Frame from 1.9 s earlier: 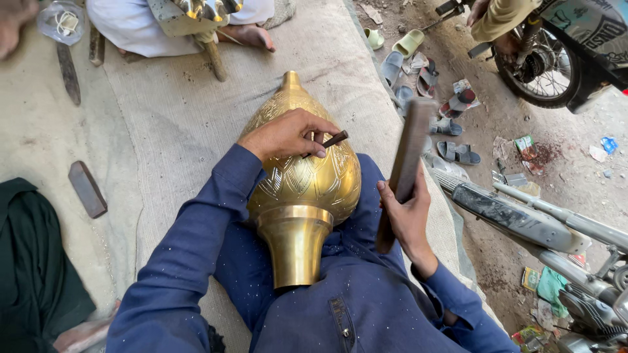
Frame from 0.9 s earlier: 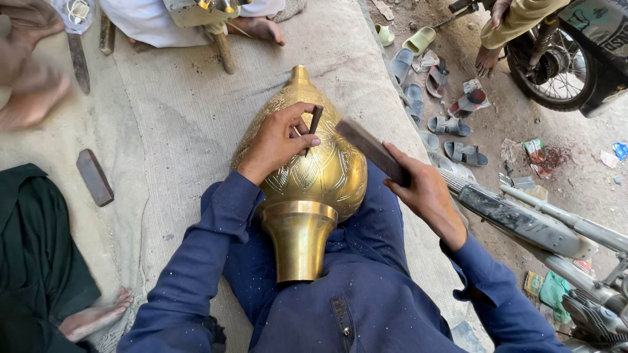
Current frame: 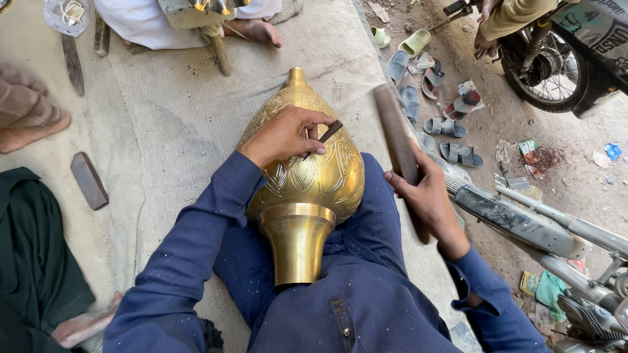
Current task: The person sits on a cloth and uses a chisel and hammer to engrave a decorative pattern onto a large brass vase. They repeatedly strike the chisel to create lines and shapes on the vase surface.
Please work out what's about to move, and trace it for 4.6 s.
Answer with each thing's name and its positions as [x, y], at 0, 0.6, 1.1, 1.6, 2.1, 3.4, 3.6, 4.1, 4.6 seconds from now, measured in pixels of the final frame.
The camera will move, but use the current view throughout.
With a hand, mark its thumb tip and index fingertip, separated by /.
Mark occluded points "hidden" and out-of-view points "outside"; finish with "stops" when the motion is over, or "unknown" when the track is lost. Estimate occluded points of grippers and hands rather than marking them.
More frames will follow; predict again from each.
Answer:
small metal chisel: [325, 136] [333, 149] [331, 145] [326, 134] [308, 125] [284, 129] [284, 130] [287, 128] [306, 121]
flat wooden hammer bar: [403, 163] [389, 203] [403, 178] [405, 151] [397, 103] [394, 71] [359, 61] [377, 61] [386, 84]
left hand: [324, 152]/[336, 122] [327, 165]/[347, 142] [326, 159]/[345, 135] [325, 149]/[335, 120] [315, 138]/[310, 109] [297, 133]/[279, 117] [297, 131]/[276, 119] [301, 131]/[281, 114] [315, 134]/[306, 107]
right hand: [383, 178]/[399, 133] [375, 209]/[397, 175] [381, 190]/[413, 153] [383, 164]/[401, 121] [377, 127]/[386, 74] [365, 105]/[322, 68] [336, 91]/[298, 41] [345, 91]/[304, 51] [372, 118]/[360, 64]

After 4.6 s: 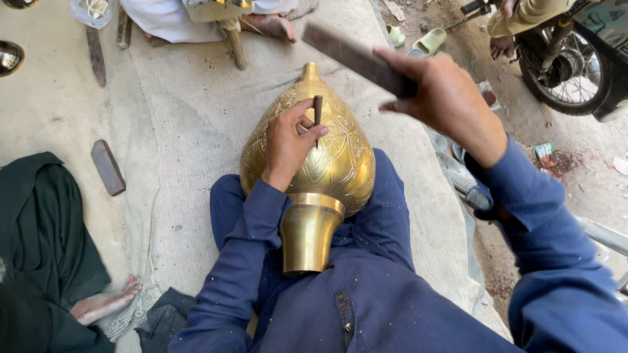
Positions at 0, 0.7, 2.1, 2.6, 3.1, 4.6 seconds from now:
small metal chisel: [318, 119] [307, 127] [327, 130] [336, 142] [334, 135] [299, 132]
flat wooden hammer bar: [400, 83] [411, 197] [415, 150] [409, 189] [408, 198] [410, 103]
left hand: [326, 132]/[318, 105] [314, 137]/[308, 109] [329, 145]/[337, 115] [331, 157]/[348, 129] [329, 151]/[344, 122] [309, 135]/[293, 114]
right hand: [385, 117]/[374, 62] [391, 204]/[408, 182] [398, 174]/[404, 124] [394, 202]/[420, 162] [389, 206]/[413, 170] [385, 118]/[354, 72]

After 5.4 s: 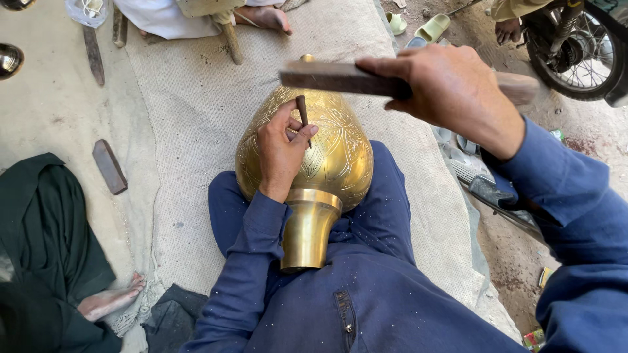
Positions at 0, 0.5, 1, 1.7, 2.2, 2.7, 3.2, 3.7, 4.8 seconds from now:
small metal chisel: [304, 120] [302, 123] [300, 122] [311, 119] [328, 122] [341, 133] [320, 123] [321, 122] [311, 125]
flat wooden hammer bar: [408, 83] [382, 73] [418, 95] [423, 100] [427, 134] [432, 166] [424, 157] [424, 112] [418, 110]
left hand: [315, 127]/[304, 100] [315, 130]/[298, 105] [313, 127]/[292, 103] [322, 125]/[308, 97] [333, 137]/[335, 103] [338, 147]/[352, 117] [326, 136]/[327, 104] [327, 134]/[323, 101] [321, 134]/[306, 105]
right hand: [385, 106]/[357, 59] [377, 106]/[347, 47] [389, 114]/[358, 79] [399, 118]/[374, 65] [411, 155]/[418, 98] [404, 190]/[434, 145] [401, 174]/[422, 130] [401, 131]/[408, 77] [394, 128]/[384, 78]

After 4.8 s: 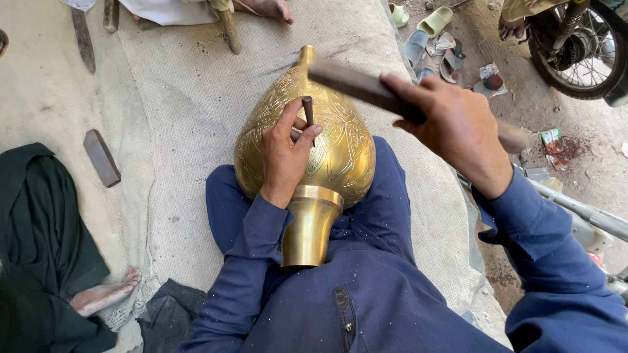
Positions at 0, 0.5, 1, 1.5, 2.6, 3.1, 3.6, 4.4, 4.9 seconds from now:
small metal chisel: [309, 119] [317, 122] [331, 128] [319, 99] [333, 105] [328, 105] [320, 107] [297, 104] [307, 104]
flat wooden hammer bar: [417, 106] [424, 113] [441, 141] [410, 189] [417, 127] [426, 111] [427, 79] [388, 51] [430, 47]
left hand: [319, 128]/[304, 99] [325, 133]/[320, 98] [331, 143]/[339, 111] [327, 113]/[329, 82] [334, 121]/[343, 90] [332, 120]/[335, 89] [328, 120]/[323, 89] [308, 111]/[286, 85] [316, 111]/[305, 84]
right hand: [393, 124]/[384, 73] [404, 139]/[400, 75] [407, 179]/[432, 125] [391, 203]/[408, 156] [401, 143]/[406, 97] [409, 130]/[404, 81] [405, 106]/[404, 47] [375, 71]/[339, 27] [393, 76]/[362, 32]

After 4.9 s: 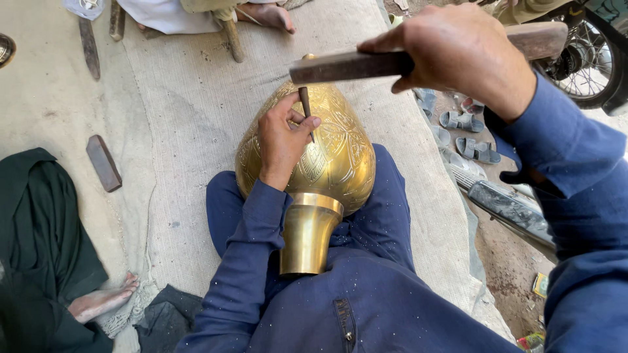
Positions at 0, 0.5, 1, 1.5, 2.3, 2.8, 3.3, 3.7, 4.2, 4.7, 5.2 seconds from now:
small metal chisel: [308, 112] [314, 113] [318, 110] [328, 116] [305, 111] [299, 110] [307, 110] [319, 110] [337, 119] [335, 112] [334, 110]
flat wooden hammer bar: [429, 57] [414, 68] [409, 133] [416, 129] [424, 76] [385, 51] [400, 50] [428, 87] [427, 139] [426, 141] [418, 135]
left hand: [317, 118]/[306, 92] [322, 125]/[316, 95] [322, 123]/[326, 91] [327, 130]/[338, 100] [313, 117]/[303, 91] [310, 117]/[290, 94] [319, 116]/[306, 91] [327, 121]/[323, 93] [335, 135]/[346, 102] [334, 126]/[350, 98] [332, 123]/[341, 94]
right hand: [393, 85]/[362, 41] [393, 98]/[380, 43] [390, 147]/[388, 101] [395, 147]/[410, 108] [393, 91]/[372, 46] [366, 74]/[344, 17] [381, 73]/[358, 22] [404, 107]/[393, 54] [404, 168]/[420, 122] [399, 164]/[419, 125] [402, 145]/[413, 100]

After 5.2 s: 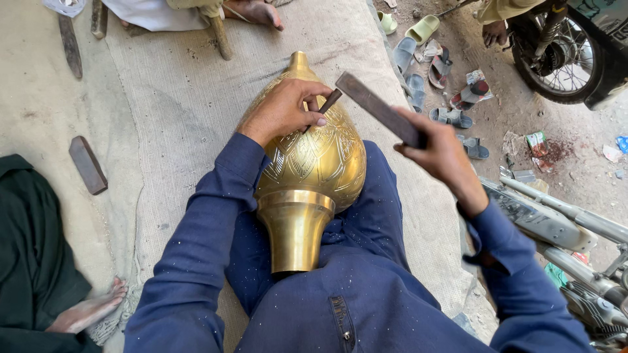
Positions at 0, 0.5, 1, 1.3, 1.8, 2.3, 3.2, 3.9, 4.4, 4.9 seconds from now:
small metal chisel: [325, 108] [305, 104] [289, 108] [292, 107] [311, 104] [324, 106] hidden hidden [249, 243] [209, 210]
flat wooden hammer bar: [408, 132] [416, 73] [384, 37] [375, 33] [412, 83] [417, 148] [407, 219] hidden hidden [398, 225]
left hand: [323, 121]/[331, 92] [312, 115]/[307, 89] [300, 112]/[280, 94] [305, 113]/[288, 94] [319, 116]/[314, 89] [324, 116]/[327, 83] [278, 233]/[290, 229] [265, 231]/[278, 231] [253, 240]/[254, 247] [220, 211]/[213, 204]
right hand: [393, 142]/[403, 97] [393, 93]/[377, 50] [361, 62]/[344, 6] [358, 78]/[339, 26] [393, 107]/[382, 56] [403, 169]/[412, 123] [401, 198]/[404, 199] [358, 108]/[346, 98] [373, 174]/[368, 165] [393, 239]/[403, 234]

